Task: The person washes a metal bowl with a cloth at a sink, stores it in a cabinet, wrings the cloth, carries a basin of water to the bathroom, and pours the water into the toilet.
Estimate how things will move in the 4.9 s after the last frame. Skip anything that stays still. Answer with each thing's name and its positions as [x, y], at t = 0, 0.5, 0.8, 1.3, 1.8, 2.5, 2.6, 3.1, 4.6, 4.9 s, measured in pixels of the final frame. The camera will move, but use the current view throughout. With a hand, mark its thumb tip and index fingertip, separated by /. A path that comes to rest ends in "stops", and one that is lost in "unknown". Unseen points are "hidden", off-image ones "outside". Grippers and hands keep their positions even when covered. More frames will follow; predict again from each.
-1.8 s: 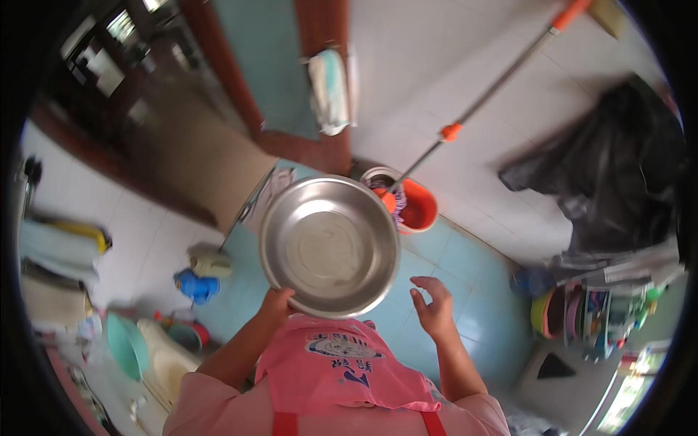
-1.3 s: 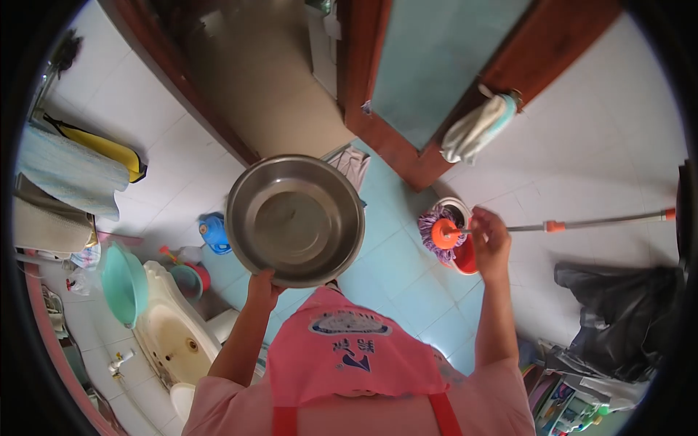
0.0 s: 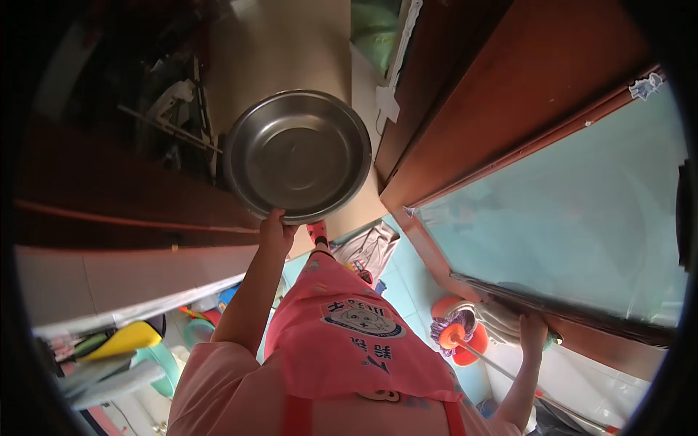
stainless steel basin: [298, 157] [294, 133] [296, 144] [294, 160] [291, 150] [267, 104] [264, 101] [289, 84] [269, 126] [264, 120]
wooden door with frosted glass: [556, 218] [552, 220] [538, 234] hidden hidden hidden hidden outside outside outside
left hand: [282, 208]/[285, 200] [280, 176]/[284, 171] [286, 187]/[290, 183] [289, 203]/[294, 201] [283, 198]/[288, 197] [329, 294]/[329, 301] [334, 314]/[335, 321] [312, 397]/[321, 412] [267, 405]/[274, 413] [260, 391]/[263, 394]
right hand: [525, 316]/[528, 322] [529, 317]/[531, 324] [519, 330]/[521, 338] [451, 270]/[453, 265] [340, 174]/[334, 177] [315, 88]/[309, 91] [324, 86]/[317, 86] [329, 94]/[326, 91] [304, 82]/[303, 87] [298, 73]/[298, 77]

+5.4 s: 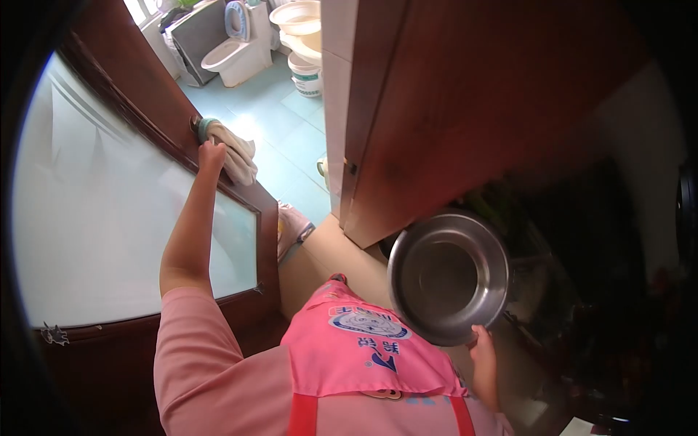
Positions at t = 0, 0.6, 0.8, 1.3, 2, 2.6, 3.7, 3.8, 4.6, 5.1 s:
stainless steel basin: [448, 278] [407, 277] [372, 283] [349, 284] [344, 287] [358, 273] [379, 368] [382, 386] outside outside
wooden door with frosted glass: [125, 207] [130, 195] [112, 197] [131, 187] [131, 184] [245, 311] stops
left hand: [219, 144]/[215, 146] [259, 148]/[253, 129] [272, 153]/[267, 140] [300, 157]/[293, 157] [294, 155]/[287, 155] [283, 209]/[266, 197] outside outside outside outside
right hand: [475, 326]/[473, 324] [450, 318]/[447, 310] [421, 319]/[417, 314] [395, 316]/[392, 311] [392, 318]/[387, 314] [403, 307]/[400, 300] [434, 366]/[431, 367] [435, 380]/[432, 380] outside outside

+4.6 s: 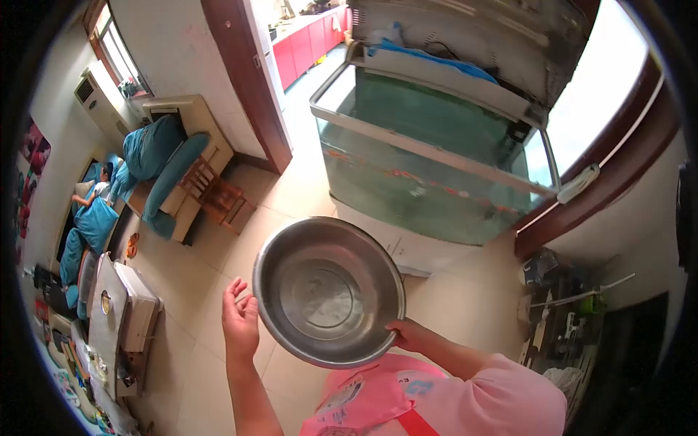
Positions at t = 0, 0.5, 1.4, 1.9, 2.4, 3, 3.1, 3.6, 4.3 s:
stainless steel basin: [329, 292] [280, 227] [316, 138] [332, 90] [332, 71] [347, 57] [347, 53] [353, 42] [370, 26]
left hand: [254, 299]/[240, 279] [209, 204]/[203, 188] [265, 103]/[265, 95] [310, 66]/[310, 61] [308, 54]/[305, 50] [318, 38]/[317, 35] [317, 37]/[314, 34] [329, 29]/[327, 27] [349, 16]/[348, 14]
right hand: [387, 326]/[384, 326] [322, 268]/[317, 270] [328, 170]/[324, 170] [348, 132]/[345, 134] [355, 101]/[351, 105] [357, 65]/[355, 69] [357, 60]/[355, 64] [363, 47]/[361, 50] [374, 32]/[373, 34]

